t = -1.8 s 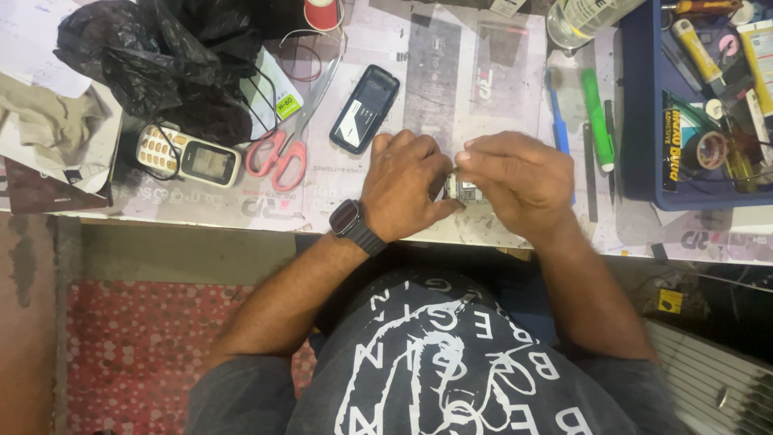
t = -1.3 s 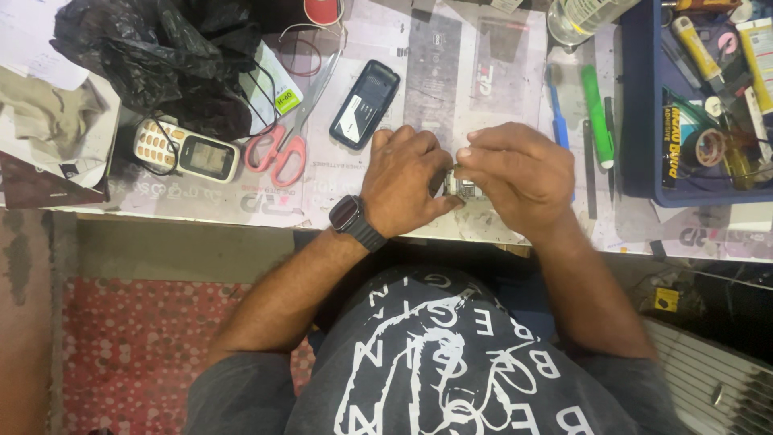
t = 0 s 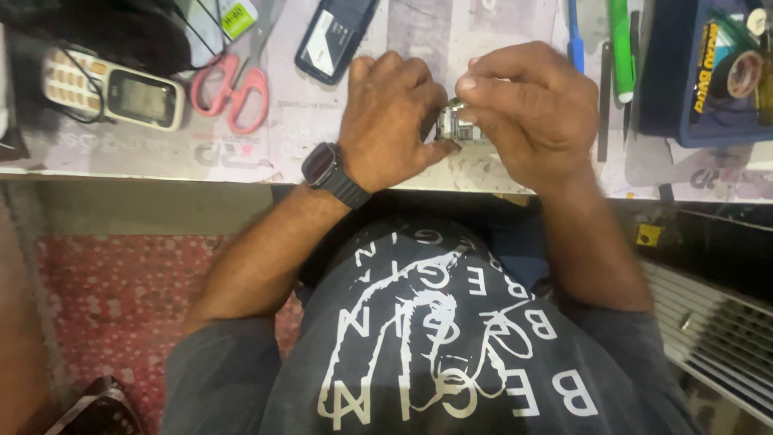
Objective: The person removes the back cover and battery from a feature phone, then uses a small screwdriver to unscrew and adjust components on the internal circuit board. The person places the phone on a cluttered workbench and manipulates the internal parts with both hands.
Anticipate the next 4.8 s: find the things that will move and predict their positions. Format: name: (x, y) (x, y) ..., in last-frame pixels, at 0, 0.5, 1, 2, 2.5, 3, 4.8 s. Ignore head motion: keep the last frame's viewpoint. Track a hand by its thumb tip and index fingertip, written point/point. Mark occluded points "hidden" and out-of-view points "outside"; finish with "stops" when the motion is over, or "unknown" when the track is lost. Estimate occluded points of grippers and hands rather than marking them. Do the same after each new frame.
small yellow-green screwdriver: (461, 104) (464, 105) (461, 100) (482, 106) (474, 102) (474, 104) (553, 86)
left hand: (453, 147)/(438, 112) (457, 150)/(437, 115) (457, 150)/(438, 116) (455, 150)/(436, 117) (457, 149)/(437, 117) (456, 149)/(434, 117) (350, 36)/outside
right hand: (462, 101)/(463, 81) (464, 106)/(468, 88) (470, 94)/(471, 80) (476, 101)/(479, 85) (470, 105)/(485, 82) (479, 102)/(491, 88) (570, 82)/(620, 51)

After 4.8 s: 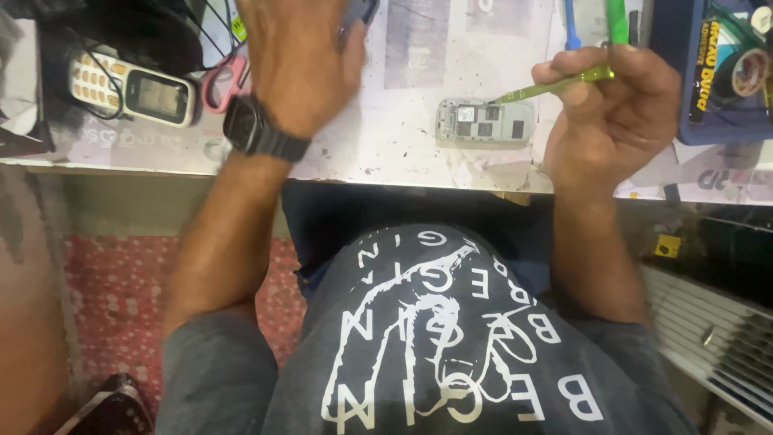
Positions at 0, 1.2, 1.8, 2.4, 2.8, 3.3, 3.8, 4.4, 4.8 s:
opened grey feature phone body: (484, 123) (442, 124) (438, 134) (437, 134) (438, 131) stops
small yellow-green screwdriver: (556, 85) (547, 110) (526, 110) (501, 111) (494, 106) (500, 106) (500, 103) stops
left hand: (356, 40)/(356, 2) (432, 140)/(454, 93) (436, 165)/(448, 115) (433, 160)/(447, 110) (438, 156)/(449, 111) stops
right hand: (573, 81)/(622, 49) (556, 103)/(599, 80) (524, 113)/(572, 95) (491, 120)/(517, 97) (492, 101)/(504, 86) (500, 109)/(518, 92) (503, 99)/(514, 80) (495, 97)/(508, 81) (494, 98)/(505, 83)

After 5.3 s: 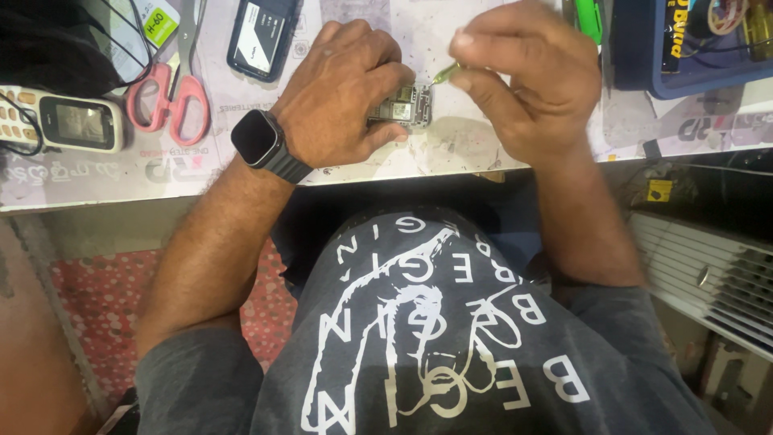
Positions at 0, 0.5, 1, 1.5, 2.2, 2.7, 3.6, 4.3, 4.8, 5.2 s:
small yellow-green screwdriver: (449, 73) (453, 72) (452, 74) (455, 76) (462, 79) (457, 79) (458, 77) (485, 59) stops
right hand: (456, 62)/(461, 39) (459, 61)/(469, 44) (458, 71)/(460, 55) (459, 72)/(464, 52) (454, 80)/(465, 58) (458, 76)/(469, 58) (456, 74)/(471, 52) (500, 53)/(511, 25) (494, 54)/(504, 30) (494, 54)/(503, 31)

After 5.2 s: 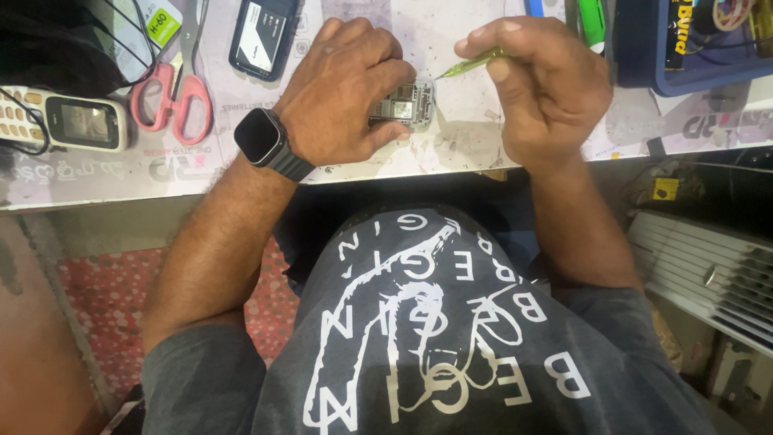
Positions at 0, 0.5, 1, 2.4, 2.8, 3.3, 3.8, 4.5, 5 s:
opened grey feature phone body: (399, 105) (399, 105) (400, 96) (379, 82) (384, 96) (381, 88) (377, 86) (400, 80) (407, 81)
small yellow-green screwdriver: (481, 62) (484, 63) (495, 56) (433, 63) (426, 72) (419, 83) (411, 94) (451, 80) (458, 91)
left hand: (405, 131)/(407, 80) (406, 132)/(408, 79) (406, 121)/(402, 75) (368, 97)/(377, 79) (384, 126)/(373, 88) (364, 118)/(344, 94) (360, 117)/(344, 94) (364, 118)/(334, 71) (397, 106)/(385, 59)
right hand: (493, 53)/(502, 30) (496, 57)/(505, 35) (512, 47)/(526, 19) (425, 73)/(428, 51) (428, 53)/(436, 46) outside (397, 119)/(398, 66) (421, 123)/(441, 85) (419, 131)/(427, 91)

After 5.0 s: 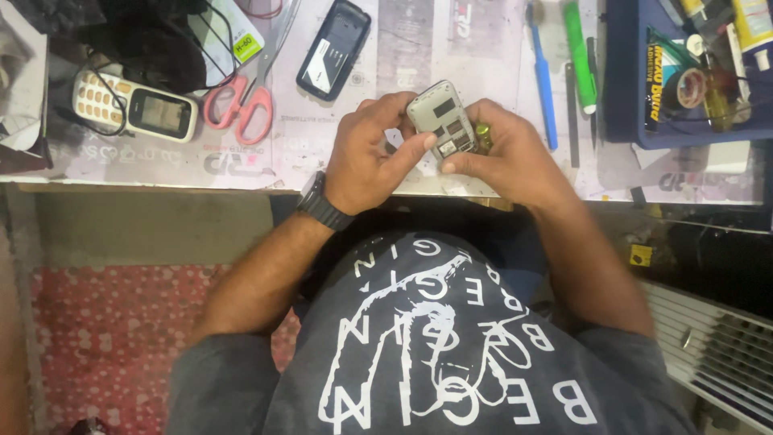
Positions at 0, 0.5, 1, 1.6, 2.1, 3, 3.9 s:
opened grey feature phone body: (442, 122) (433, 127) (434, 125) (480, 74) (476, 87) (469, 84) (468, 81)
small yellow-green screwdriver: (483, 135) (526, 105) (568, 77) (561, 123) stops
left hand: (432, 141)/(426, 102) (421, 136)/(419, 99) (421, 123)/(419, 90) (473, 62)/(469, 13) (458, 92)/(464, 57) (450, 75)/(458, 48) (431, 66)/(448, 45)
right hand: (442, 168)/(452, 136) (546, 112)/(525, 94) (544, 73)/(563, 40) (458, 118)/(494, 18) (464, 119)/(469, 53) (457, 123)/(473, 50) (443, 121)/(469, 40)

